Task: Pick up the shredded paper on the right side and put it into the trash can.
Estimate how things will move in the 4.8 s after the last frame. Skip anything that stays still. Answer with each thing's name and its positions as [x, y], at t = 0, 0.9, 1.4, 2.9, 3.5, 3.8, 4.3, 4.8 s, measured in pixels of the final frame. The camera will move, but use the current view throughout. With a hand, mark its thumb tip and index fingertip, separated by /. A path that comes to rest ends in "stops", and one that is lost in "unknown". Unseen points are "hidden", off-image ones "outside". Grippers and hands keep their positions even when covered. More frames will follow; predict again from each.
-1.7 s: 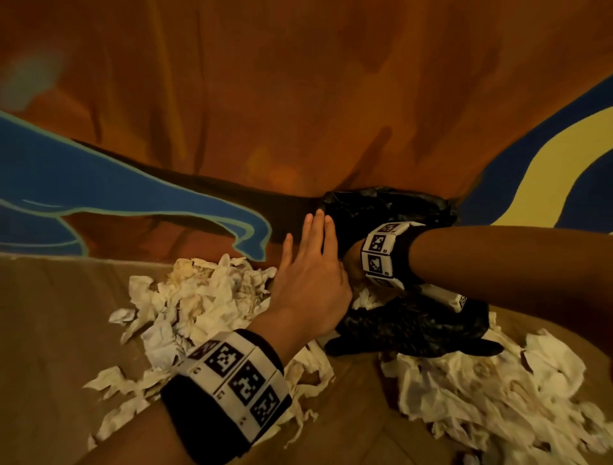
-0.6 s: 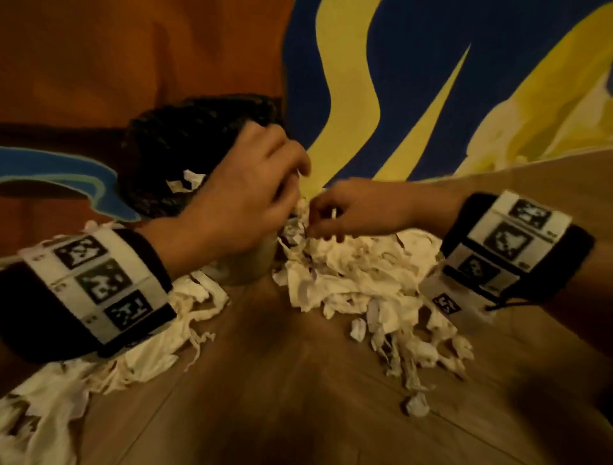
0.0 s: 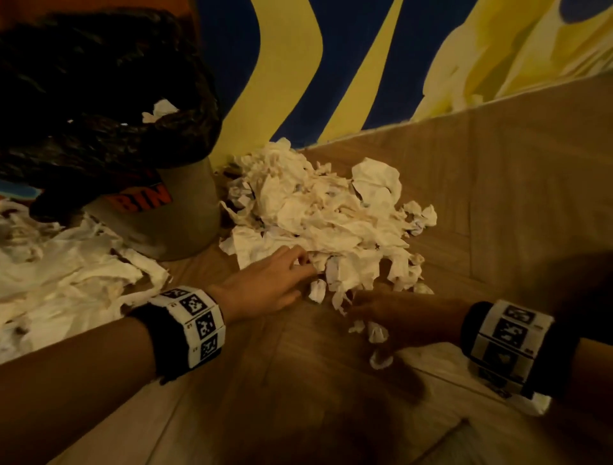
small crumpled paper wad: [376, 332] [265, 180] outside hidden hidden hidden hidden hidden
small white paper scrap: [317, 290] [240, 249] outside hidden hidden hidden hidden hidden
thin curled paper strip: [381, 361] [381, 361] [381, 361] [381, 361] [381, 361] [339, 349] [296, 359] [194, 274]
crumpled paper scrap: hidden [382, 311] [382, 311] [382, 311] [386, 330] [399, 343] [386, 363] [96, 21]
left hand: [305, 290]/[322, 267] [263, 267]/[266, 221] [19, 58]/outside [304, 299]/[322, 266] [332, 330]/[344, 318] [352, 365]/[363, 308] [310, 341]/[320, 344] [199, 251]/[210, 246]
right hand: [373, 354]/[343, 322] [273, 200]/[264, 187] [60, 31]/[68, 29] [351, 231]/[341, 234] [382, 333]/[364, 320] [390, 341]/[369, 324] [388, 361]/[376, 351] [112, 10]/[116, 3]

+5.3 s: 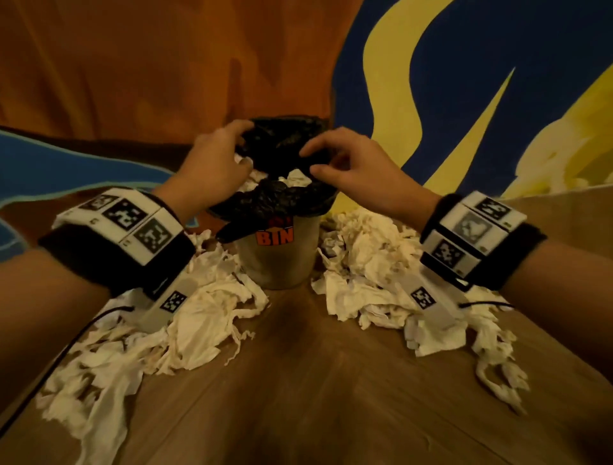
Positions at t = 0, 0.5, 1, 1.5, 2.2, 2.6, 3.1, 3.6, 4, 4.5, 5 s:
wide torn paper sheet: [436, 336] [436, 336] [440, 332] [423, 326] [274, 165] [248, 158] [262, 169] stops
twisted paper strip: [501, 374] [501, 374] [494, 382] [490, 342] hidden hidden hidden hidden hidden hidden hidden
long crumpled paper piece: hidden hidden hidden hidden hidden hidden hidden [386, 296] [377, 253] [278, 85] [214, 153]
crumpled white paper piece: hidden hidden hidden hidden hidden hidden hidden hidden [452, 231] [336, 111] [290, 160]
left hand: [250, 156]/[255, 124] [403, 290]/[419, 277] [422, 357]/[432, 355] [404, 324]/[413, 320] [264, 179]/[262, 164] [255, 153]/[243, 146] [353, 281]/[358, 264] [363, 307]/[367, 291] [368, 260]/[346, 269] [275, 115]/[238, 138] [219, 115]/[227, 140]
right hand: [313, 165]/[303, 154] [477, 333]/[473, 329] [492, 388]/[479, 377] [455, 314]/[462, 315] [281, 152]/[274, 147] [369, 179]/[357, 175] [410, 317]/[399, 282] [413, 281]/[405, 275] [448, 211]/[456, 222] [333, 95]/[328, 118] [281, 116]/[273, 132]

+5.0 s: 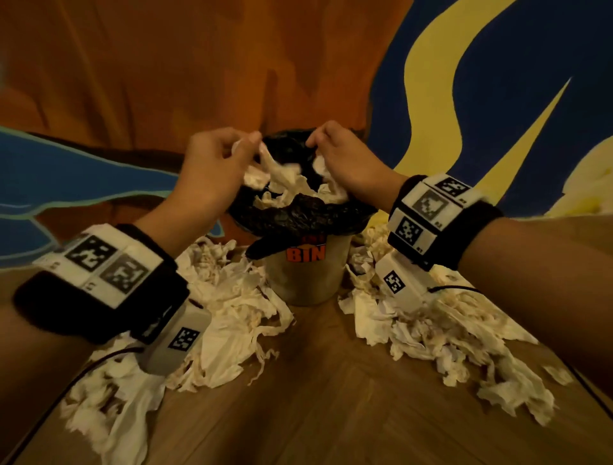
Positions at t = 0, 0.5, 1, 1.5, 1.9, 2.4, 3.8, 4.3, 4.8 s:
long crumpled paper piece: [251, 168] [287, 124] hidden hidden hidden hidden hidden hidden hidden
bunch of shredded paper: hidden [422, 332] [422, 332] [427, 299] [417, 302] [395, 334] [295, 179] [316, 178] [317, 186]
left hand: [258, 128]/[264, 154] [310, 121]/[288, 127] [347, 173]/[328, 131] [462, 335]/[439, 255] [455, 332]/[435, 264] [389, 316]/[395, 316] [306, 176]/[280, 142] [300, 197]/[288, 185] [367, 243]/[372, 224]
right hand: [319, 129]/[310, 145] [333, 141]/[332, 142] [449, 325]/[456, 305] [454, 295]/[444, 295] [433, 305]/[433, 293] [407, 358]/[404, 318] [309, 177]/[308, 182] [341, 149]/[338, 141] [403, 182]/[396, 194]

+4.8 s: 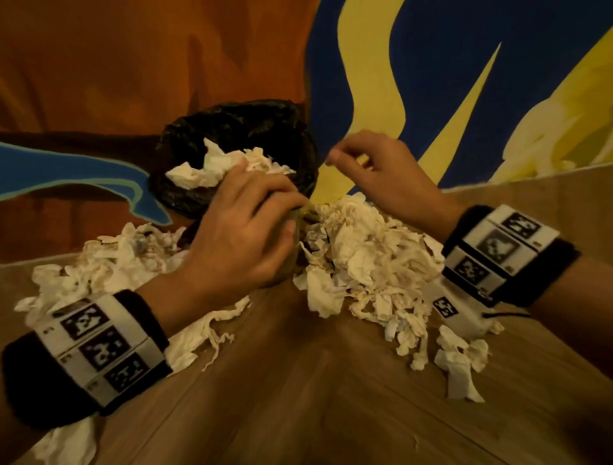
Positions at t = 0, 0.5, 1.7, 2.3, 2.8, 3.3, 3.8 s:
flat torn paper piece: [323, 292] [329, 295] [278, 194] [245, 171] [226, 158] stops
tangled paper shreds: [410, 340] [416, 333] [275, 109] hidden hidden hidden hidden
folded paper scrap: [461, 362] [461, 362] [461, 362] [461, 362] [470, 369] [435, 386] [393, 257]
curved paper strip: hidden hidden [322, 294] [322, 294] [322, 294] [322, 294] [331, 311]
left hand: [294, 216]/[300, 196] [329, 317]/[341, 291] [278, 157]/[271, 183] [259, 136]/[229, 105] [346, 296]/[350, 289] [318, 329]/[327, 297] [329, 319]/[339, 310]
right hand: [332, 152]/[329, 166] [401, 340]/[393, 317] [266, 127]/[282, 116] [325, 158]/[306, 152] [442, 346]/[441, 323] [426, 387]/[417, 373] [375, 272]/[370, 256]

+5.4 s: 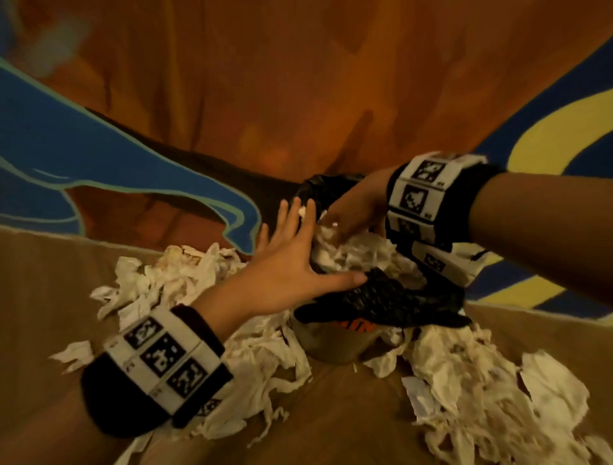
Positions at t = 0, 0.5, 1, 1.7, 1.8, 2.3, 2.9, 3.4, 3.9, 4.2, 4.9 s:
small paper ball: outside outside outside outside outside outside [574, 355] hidden hidden hidden hidden
bright white paper scrap: [419, 398] [419, 398] [419, 398] [419, 398] [419, 398] [422, 409] [471, 415] [408, 225] hidden hidden hidden
left hand: [363, 281]/[316, 199] [361, 279]/[311, 199] [370, 273]/[326, 188] [462, 420]/[469, 395] [437, 417]/[433, 392] [419, 428]/[432, 408] [456, 448]/[451, 442] [402, 260]/[416, 253] [508, 313]/[513, 296] [502, 448]/[506, 436] outside

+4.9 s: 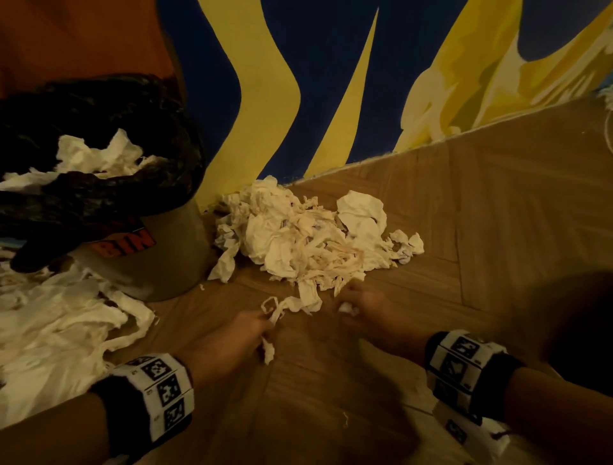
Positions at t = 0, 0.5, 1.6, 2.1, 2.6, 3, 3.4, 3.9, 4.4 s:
tiny paper scrap: [348, 308] [98, 91] hidden hidden hidden hidden hidden hidden hidden
knotted paper strip: [283, 312] [136, 160] hidden hidden hidden hidden hidden hidden hidden
pointed paper piece: [224, 264] [224, 264] [224, 264] [224, 264] [223, 240] [40, 117] [42, 143] stops
small crumpled paper bit: hidden hidden hidden hidden hidden [201, 265] [201, 265] [221, 303] [315, 283]
left hand: [267, 342]/[278, 340] [109, 179]/[123, 150] [222, 291]/[236, 271] [204, 304]/[224, 277] [209, 257]/[220, 241] [12, 91]/[3, 62] outside [171, 327]/[185, 305] [272, 282]/[281, 254]
right hand: [337, 312]/[330, 308] [115, 96]/[139, 92] [293, 314]/[284, 321] [296, 314]/[285, 323] [247, 212]/[240, 212] [80, 114]/[71, 106] [230, 207]/[217, 205] [231, 320]/[212, 303] [307, 294]/[301, 283]

